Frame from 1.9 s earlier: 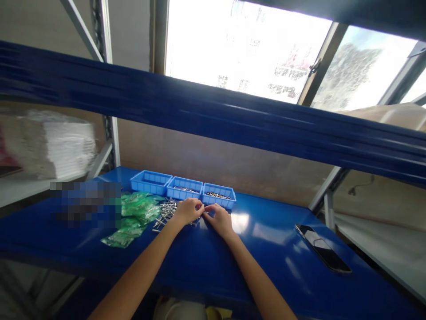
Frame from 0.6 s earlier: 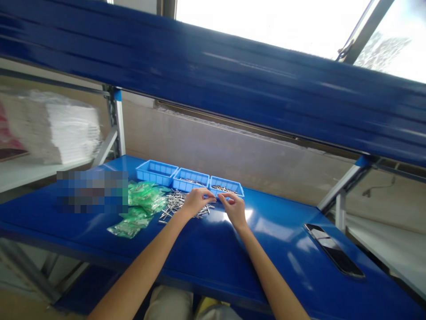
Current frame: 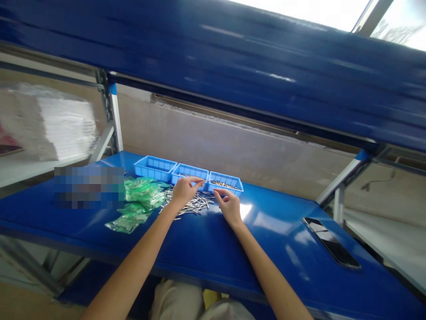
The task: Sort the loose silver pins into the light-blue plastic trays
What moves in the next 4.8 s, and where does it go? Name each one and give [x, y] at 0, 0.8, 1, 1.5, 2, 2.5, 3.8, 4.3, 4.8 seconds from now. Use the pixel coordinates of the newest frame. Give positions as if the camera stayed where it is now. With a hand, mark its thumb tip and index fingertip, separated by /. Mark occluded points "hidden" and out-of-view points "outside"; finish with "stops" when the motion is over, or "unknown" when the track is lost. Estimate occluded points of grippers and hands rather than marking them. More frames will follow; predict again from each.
left hand: [203, 183]/[203, 182] [200, 174]/[200, 170] [207, 184]/[208, 177] [204, 188]/[207, 184] [204, 190]/[205, 186] [205, 193]/[205, 190] [209, 191]/[206, 192] [210, 193]/[208, 193] [210, 194]/[206, 196]
right hand: [216, 192]/[214, 193] [206, 198]/[203, 196] [209, 197]/[206, 194] [208, 198]/[208, 200] [210, 194]/[209, 196] [209, 194]/[207, 195] [207, 195]/[206, 193] [208, 197]/[207, 195] [214, 192]/[214, 195]

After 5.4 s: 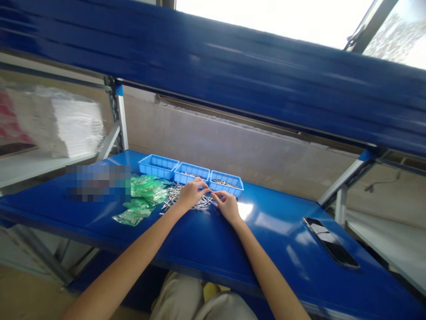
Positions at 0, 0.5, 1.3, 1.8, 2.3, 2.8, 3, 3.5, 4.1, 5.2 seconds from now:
silver pin: [210, 190] [193, 172] hidden hidden hidden hidden hidden hidden hidden hidden
silver pin: hidden hidden [213, 194] [214, 188] [215, 191] [210, 188] [212, 188] [208, 185] [189, 173] hidden
left hand: [210, 188]/[207, 189] [194, 171]/[194, 169] [210, 183]/[208, 193] [210, 187]/[211, 186] [214, 191]/[213, 189] [210, 187]/[210, 186] [212, 189]/[210, 188] [209, 184]/[206, 184] [190, 170]/[190, 170] [209, 184]/[208, 187]
right hand: [212, 194]/[212, 196] [209, 200]/[210, 197] [219, 198]/[220, 199] [219, 188]/[219, 190] [219, 186]/[218, 189] [213, 189]/[212, 191] [215, 186]/[213, 189] [212, 187]/[211, 190] [208, 200]/[209, 198] [210, 193]/[210, 194]

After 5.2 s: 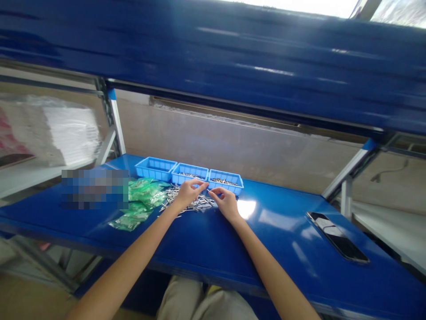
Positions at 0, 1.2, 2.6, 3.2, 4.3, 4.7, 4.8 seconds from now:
silver pin: [208, 188] [210, 187] [210, 189] [206, 187] [208, 190] [202, 188] [197, 185]
left hand: [208, 184]/[207, 186] [209, 187]/[206, 187] [206, 188]/[203, 188] [205, 183]/[202, 184] [204, 193]/[202, 192] [200, 190]/[199, 190] [197, 186]/[196, 186]
right hand: [210, 192]/[210, 194] [213, 187]/[212, 189] [212, 188]/[211, 189] [208, 191]/[207, 192] [212, 191]/[211, 191] [210, 192]/[210, 187] [213, 194]/[214, 186]

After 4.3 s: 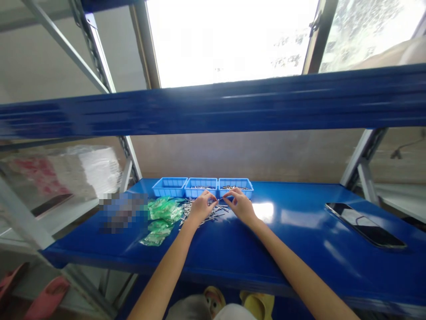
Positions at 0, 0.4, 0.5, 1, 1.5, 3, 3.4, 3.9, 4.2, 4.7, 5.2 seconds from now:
silver pin: [220, 199] [215, 198] [210, 196] [198, 187] hidden hidden hidden hidden hidden hidden hidden
silver pin: hidden hidden hidden hidden [223, 209] [220, 196] [197, 186] hidden hidden hidden hidden
silver pin: hidden hidden hidden hidden hidden hidden hidden [227, 207] [227, 207] [224, 206] [221, 200]
left hand: [217, 202]/[216, 202] [213, 200]/[213, 200] [209, 197]/[209, 197] [198, 189]/[198, 189] [215, 199]/[217, 195] [219, 198]/[217, 198] [197, 185]/[197, 184] [206, 188]/[205, 186] [211, 195]/[211, 198] [219, 202]/[218, 205] [219, 202]/[218, 202]
right hand: [224, 199]/[224, 199] [223, 201]/[222, 196] [226, 202]/[226, 194] [227, 212]/[227, 206] [227, 210]/[229, 211] [223, 196]/[222, 195] [229, 204]/[227, 201] [234, 205]/[234, 201] [234, 207]/[233, 203] [231, 206]/[231, 207] [226, 198]/[225, 199]

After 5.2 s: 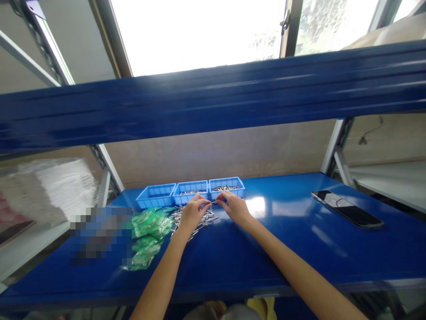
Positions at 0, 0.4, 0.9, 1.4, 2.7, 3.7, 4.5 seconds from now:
silver pin: [214, 203] [213, 205] [212, 206] [211, 204] [189, 188] hidden hidden
left hand: [211, 205]/[210, 205] [213, 208]/[211, 209] [211, 204]/[210, 203] [212, 207]/[211, 206] [191, 191]/[187, 184] [207, 201]/[207, 199] [211, 201]/[212, 202]

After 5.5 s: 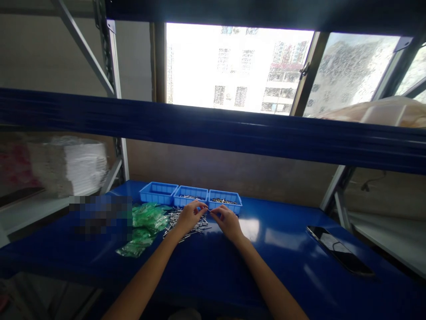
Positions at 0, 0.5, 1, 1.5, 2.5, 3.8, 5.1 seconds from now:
silver pin: [209, 210] [209, 212] [184, 195] [184, 195] hidden hidden hidden
silver pin: hidden hidden hidden hidden [208, 214] [195, 197] hidden
left hand: [207, 209]/[208, 208] [208, 214]/[206, 214] [184, 195]/[183, 194] [184, 195]/[184, 193] [196, 199]/[198, 201] [193, 197]/[194, 195] [197, 202]/[196, 195]
right hand: [212, 213]/[211, 214] [214, 211]/[211, 211] [212, 221]/[210, 220] [209, 224]/[208, 224] [211, 214]/[212, 216] [208, 223]/[208, 225] [206, 228]/[207, 227]

